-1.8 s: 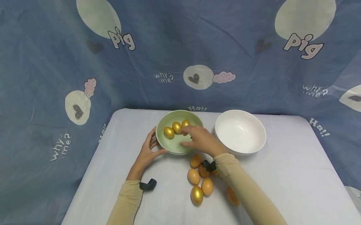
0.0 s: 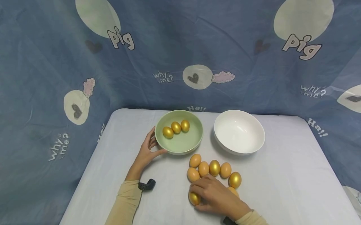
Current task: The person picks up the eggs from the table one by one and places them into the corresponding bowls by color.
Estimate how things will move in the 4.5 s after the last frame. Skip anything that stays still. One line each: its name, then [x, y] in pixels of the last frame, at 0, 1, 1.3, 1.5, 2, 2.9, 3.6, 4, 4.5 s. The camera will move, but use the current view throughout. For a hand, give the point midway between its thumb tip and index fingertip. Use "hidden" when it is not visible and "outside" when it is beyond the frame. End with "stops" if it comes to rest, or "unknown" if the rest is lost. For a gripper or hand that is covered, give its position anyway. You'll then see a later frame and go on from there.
golden egg: [195, 198] [194, 193] [194, 185] [194, 179] [189, 166] [181, 140] [170, 133] [165, 138] [165, 137]
right hand: [187, 199] [186, 194] [186, 186] [185, 181] [182, 169] [174, 141] [164, 135] [159, 138] [159, 138]

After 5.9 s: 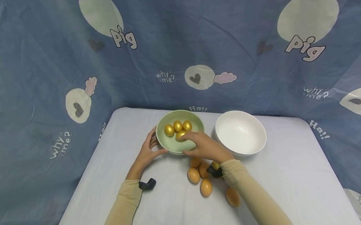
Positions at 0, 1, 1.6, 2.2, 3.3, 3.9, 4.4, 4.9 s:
golden egg: [215, 167] [216, 168] [216, 168] [216, 168] [210, 158] [207, 146] [198, 139] [188, 133]
brown egg: [233, 197] [232, 198] [226, 202] stops
right hand: [175, 147] [203, 165] [207, 168] [207, 168] [202, 159] [199, 148] [191, 141] [181, 134]

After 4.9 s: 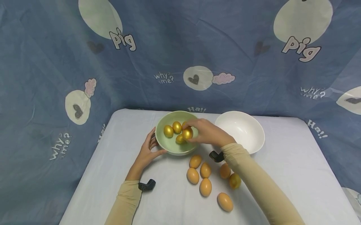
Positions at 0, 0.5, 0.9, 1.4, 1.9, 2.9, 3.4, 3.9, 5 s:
golden egg: [187, 133] [179, 132] [173, 133] [169, 134] [170, 140] stops
right hand: [180, 135] [171, 133] [165, 134] [163, 137] [164, 141] [168, 138] [179, 143] [192, 154] [219, 175]

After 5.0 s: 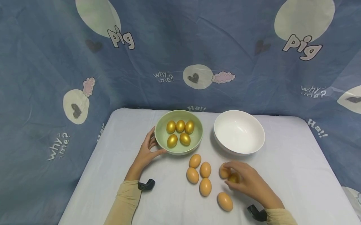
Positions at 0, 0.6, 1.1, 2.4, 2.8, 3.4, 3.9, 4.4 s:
golden egg: [234, 179] [237, 181] [236, 184] [231, 174] [221, 164] [208, 149] [195, 136] [185, 130]
brown egg: [225, 171] [227, 172] [216, 169] stops
right hand: [218, 174] [226, 179] [224, 183] [220, 172] [211, 164] [197, 150] [185, 137] [175, 130]

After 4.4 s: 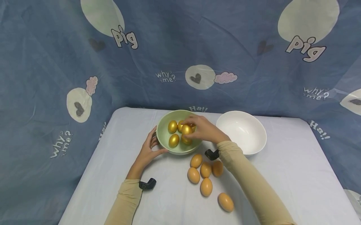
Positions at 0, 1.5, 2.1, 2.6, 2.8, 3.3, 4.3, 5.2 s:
golden egg: [187, 130] [165, 132] [167, 133] [167, 134] stops
left hand: [157, 138] [157, 137] [157, 137] [157, 138] [157, 138] [157, 138] [156, 139] [177, 168]
right hand: [177, 130] [160, 136] [162, 135] [161, 134] [160, 132] [168, 135] [224, 150] [254, 140]

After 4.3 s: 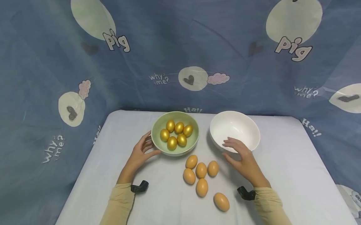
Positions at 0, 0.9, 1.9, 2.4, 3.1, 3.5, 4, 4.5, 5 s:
brown egg: [189, 176] [189, 176] [189, 176] [191, 171] [210, 151] [221, 140] [233, 129] [243, 121] [247, 127]
left hand: [151, 141] [172, 169] [188, 176] [189, 170] [208, 151] [219, 141] [231, 129] [241, 121] [244, 127]
right hand: [218, 150] [248, 140] stops

